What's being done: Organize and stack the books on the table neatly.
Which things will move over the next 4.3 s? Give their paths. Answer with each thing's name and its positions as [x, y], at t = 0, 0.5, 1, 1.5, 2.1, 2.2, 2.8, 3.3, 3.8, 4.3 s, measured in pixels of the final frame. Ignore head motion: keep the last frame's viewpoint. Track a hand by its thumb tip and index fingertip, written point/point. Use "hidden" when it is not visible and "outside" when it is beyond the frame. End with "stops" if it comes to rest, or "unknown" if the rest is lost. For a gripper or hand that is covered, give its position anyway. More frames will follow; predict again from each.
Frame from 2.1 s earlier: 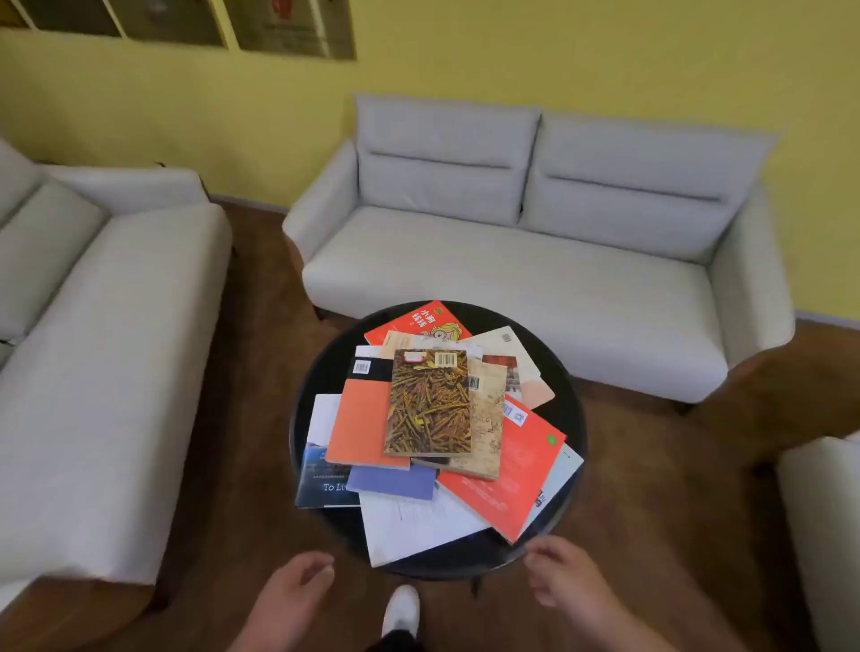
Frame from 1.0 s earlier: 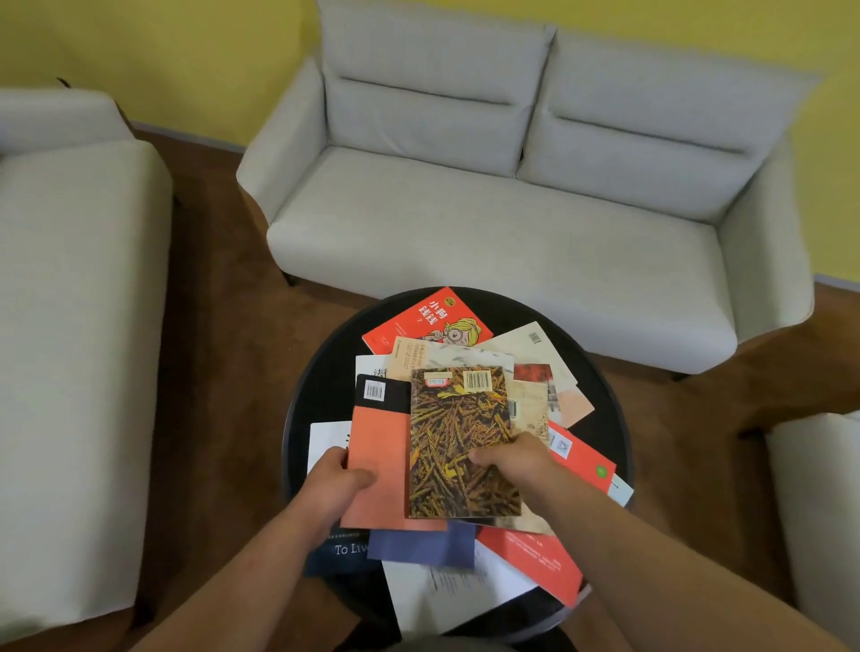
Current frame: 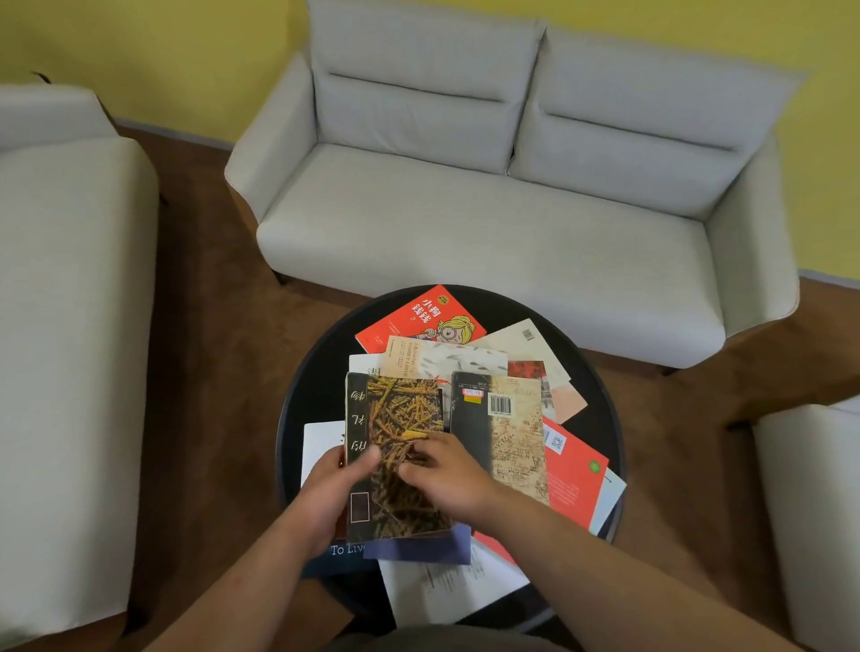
book with golden twig-patterned cover: [398, 457] [497, 469] [557, 463] [534, 470] [522, 478] [520, 493] [461, 502] [458, 502] [465, 499] [477, 513]
orange book with black band: [343, 491] [429, 478] [498, 468] [473, 485] hidden hidden hidden hidden [468, 622] [470, 642]
beige book with black spine band: [503, 437] [487, 442] [470, 447] [417, 482] [383, 483] [382, 467] [397, 440] [407, 382] [389, 467] [386, 528]
left hand: [379, 443]/[383, 448] [474, 461]/[467, 464] [470, 438]/[468, 438] [399, 453]/[404, 423] [381, 436]/[400, 417] [384, 430]/[401, 416] [398, 368]/[403, 364] [370, 436]/[411, 441] [379, 415]/[415, 434] [390, 425]/[409, 450]
right hand: [392, 461]/[403, 451] [511, 455]/[511, 454] [570, 452]/[570, 441] [544, 458]/[536, 457] [531, 475]/[525, 423] [525, 480]/[508, 442] [474, 491]/[470, 450] [479, 491]/[480, 453] [494, 451]/[493, 428] [493, 491]/[508, 451]

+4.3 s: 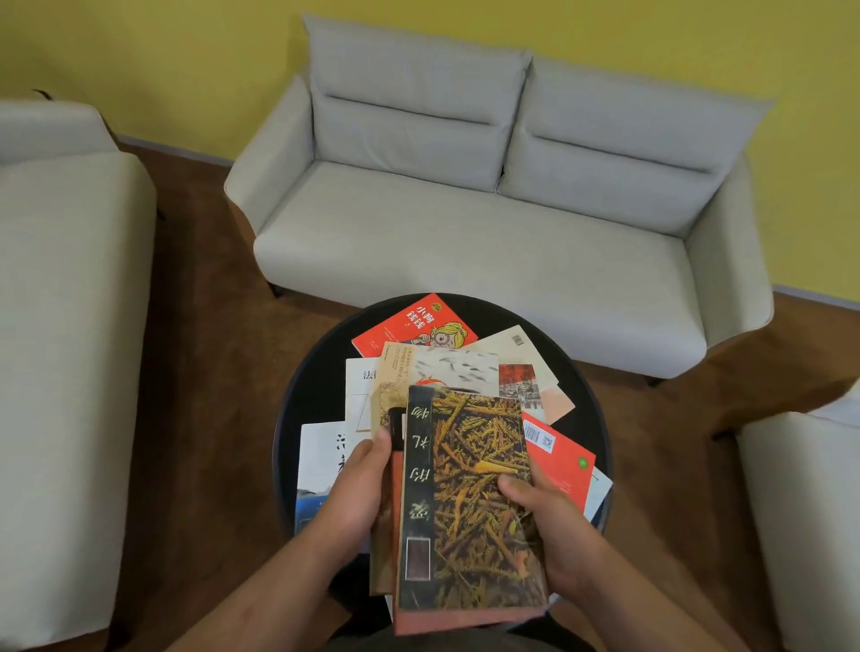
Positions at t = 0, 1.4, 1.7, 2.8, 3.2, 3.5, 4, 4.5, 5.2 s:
book with golden twig-patterned cover: [470, 497] [534, 509] [544, 508] [602, 536] [564, 527] [556, 519] [559, 521] [565, 528] [582, 531]
orange book with black band: [464, 618] [526, 602] [537, 603] [610, 639] [578, 624] [556, 613] [557, 614] [557, 622] [581, 628]
beige book with black spine band: [383, 518] hidden hidden [533, 540] [512, 530] [497, 522] [504, 508] [533, 629] [521, 576]
plain red book: [564, 464] [564, 464] [564, 464] [523, 525] [506, 539] [517, 538] [529, 523] [520, 571] [526, 568]
white book with small print and barcode: [430, 583] [430, 583] [430, 583] [430, 583] [430, 583] [430, 583] [430, 583] [455, 539] [454, 590]
purple-blue book: hidden [407, 476] [386, 449] [397, 455] stops
left hand: [388, 415]/[405, 442] [369, 493]/[362, 489] [347, 453]/[325, 444] [439, 494]/[439, 478] [452, 477]/[449, 483] [458, 530]/[466, 533] [540, 534]/[530, 534] [453, 504]/[433, 468] [446, 550]/[432, 546]
right hand: [485, 477]/[499, 443] [547, 500]/[544, 497] [559, 503]/[545, 505] [618, 547]/[583, 528] [573, 513]/[560, 483] [572, 514]/[553, 520] [577, 513]/[558, 518] [586, 516]/[562, 528] [603, 518]/[576, 530]

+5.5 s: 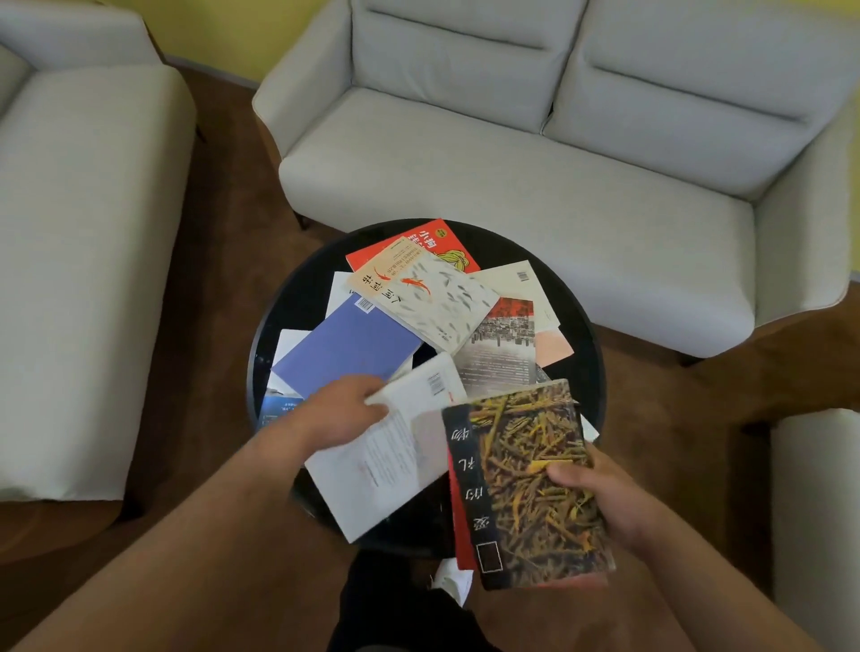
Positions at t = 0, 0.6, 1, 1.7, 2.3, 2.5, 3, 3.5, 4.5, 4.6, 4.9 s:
book with golden twig-patterned cover: [527, 484] [489, 459] [496, 441] [517, 435] [429, 523] [426, 518] [428, 513] [402, 503] [410, 483] [406, 482] [403, 470]
orange book with black band: [564, 585] [583, 505] [595, 450] [553, 535] outside outside outside [369, 626] [345, 612] stops
plain red book: [460, 518] hidden hidden [459, 507] outside outside [347, 614] [300, 592] hidden hidden hidden
white book with small print and barcode: [387, 446] [386, 409] [402, 366] [465, 332] hidden hidden hidden hidden hidden hidden hidden
left hand: [387, 403]/[393, 396] [449, 375]/[453, 379] [332, 406]/[341, 421] [459, 415]/[444, 413] [385, 527]/[375, 523] [387, 527]/[383, 529] [301, 451]/[305, 465] [290, 472]/[310, 486] [265, 541]/[315, 564] [256, 561]/[328, 565] [265, 588]/[345, 550]
right hand: [537, 480]/[539, 450] [475, 455]/[457, 382] [478, 428]/[475, 374] [519, 420]/[519, 404] [435, 521]/[456, 505] [443, 520]/[451, 509] [435, 527]/[443, 520] [402, 505]/[404, 505] [361, 411]/[388, 393] [342, 426]/[385, 424] [345, 440]/[365, 452]

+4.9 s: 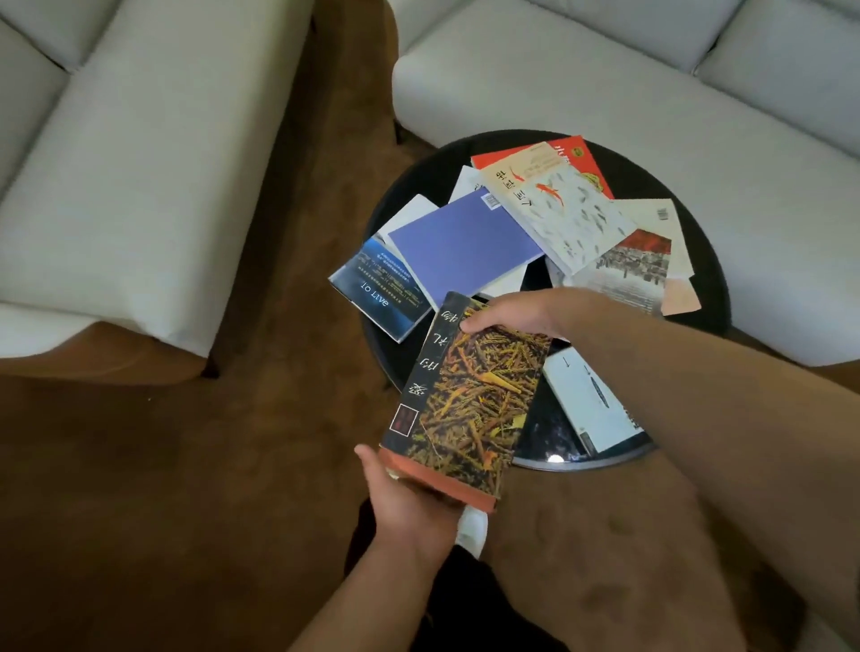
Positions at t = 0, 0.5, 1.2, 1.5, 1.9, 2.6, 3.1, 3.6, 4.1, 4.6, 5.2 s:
book with golden twig-patterned cover: [465, 393] [453, 389] [439, 392] [455, 398] [454, 401] [464, 441] [464, 441] [464, 441] hidden hidden hidden
orange book with black band: [437, 481] [509, 461] [535, 387] hidden hidden hidden hidden hidden hidden hidden hidden
purple-blue book: [465, 246] [465, 246] [465, 246] [465, 246] [465, 246] [470, 237] [468, 192] [472, 365] [462, 404] [441, 405] hidden
cream book with red fish: [556, 208] [556, 208] [556, 208] [556, 208] [556, 208] [550, 201] [586, 161] [642, 354] [547, 411] [512, 402] [483, 402]
left hand: [366, 439]/[435, 431] [373, 422]/[411, 420] [443, 369]/[443, 397] [454, 366]/[443, 389] [474, 371]/[459, 361] [450, 232]/[435, 223] [455, 186]/[449, 192] [431, 367]/[430, 369] [458, 424]/[436, 421] [445, 391]/[446, 421] [464, 375]/[463, 373]
right hand: [459, 328]/[471, 348] [476, 310]/[488, 316] [512, 404]/[504, 388] [527, 408]/[518, 388] [538, 381]/[535, 356] [583, 205]/[603, 201] [597, 186]/[604, 184] [671, 380]/[661, 371] [578, 446]/[568, 432] [543, 440]/[543, 423] [524, 409]/[519, 383]

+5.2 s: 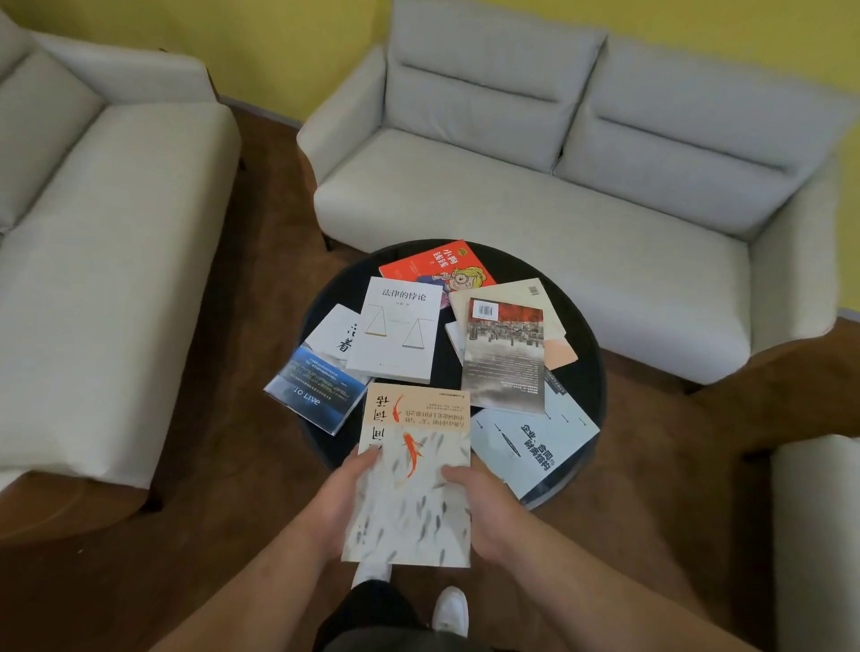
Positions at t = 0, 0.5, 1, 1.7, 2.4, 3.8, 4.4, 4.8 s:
cream book with red fish: [410, 475] [410, 473] [403, 491] [403, 491] [403, 491] [403, 491] [403, 491] hidden
white book with balance scales: [396, 329] [396, 329] [395, 318] [394, 315] [347, 370] [443, 471] [427, 483] [417, 478]
gray and red photo-cover book: [504, 354] [504, 354] [499, 344] [500, 352] [467, 451] [429, 560] [429, 560] hidden
left hand: [384, 454]/[389, 452] [387, 438]/[381, 401] [359, 344]/[355, 341] [377, 335]/[367, 328] [322, 406]/[328, 386] [364, 441]/[372, 439] [389, 472]/[378, 457] [375, 474]/[369, 444]
right hand: [440, 473]/[434, 451] [437, 449]/[442, 415] [506, 379]/[507, 381] [515, 375]/[524, 371] [497, 466]/[493, 437] [498, 384]/[500, 355] [466, 483]/[469, 470] [457, 473]/[458, 455]

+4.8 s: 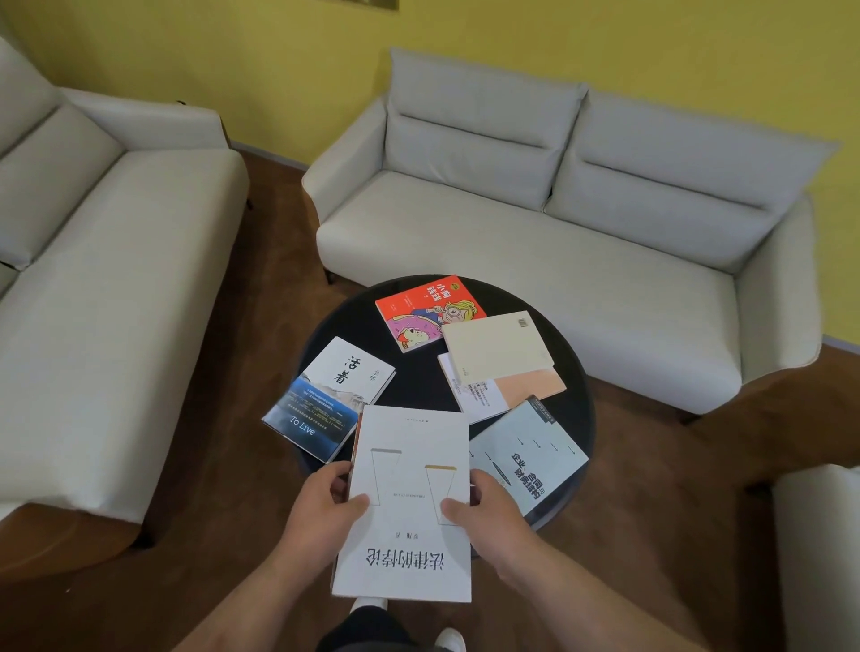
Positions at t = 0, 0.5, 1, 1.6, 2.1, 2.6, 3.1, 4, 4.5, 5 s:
blue and white To Live book: [329, 398] [329, 398] [329, 398] [332, 398] [317, 397] [285, 380] [265, 420] [400, 501] [360, 500] hidden
pale blue book with arrows: [527, 457] [527, 457] [527, 457] [522, 463] [532, 475] [536, 439] [553, 453] [525, 456] [444, 503] [406, 493]
left hand: [366, 500]/[362, 471] [380, 479]/[370, 454] [353, 453]/[362, 450] [296, 431]/[275, 411] [298, 411]/[292, 411] [265, 416]/[256, 405] [241, 492]/[218, 461] [375, 535]/[360, 522] [374, 473]/[360, 451] [378, 467]/[372, 441]
right hand: [446, 499]/[447, 481] [437, 491]/[432, 463] [464, 465]/[451, 463] [506, 518]/[533, 537] [537, 499]/[541, 494] [553, 463]/[552, 451] [575, 477]/[566, 463] [552, 468]/[549, 430] [470, 479]/[466, 469] [435, 477]/[454, 464]

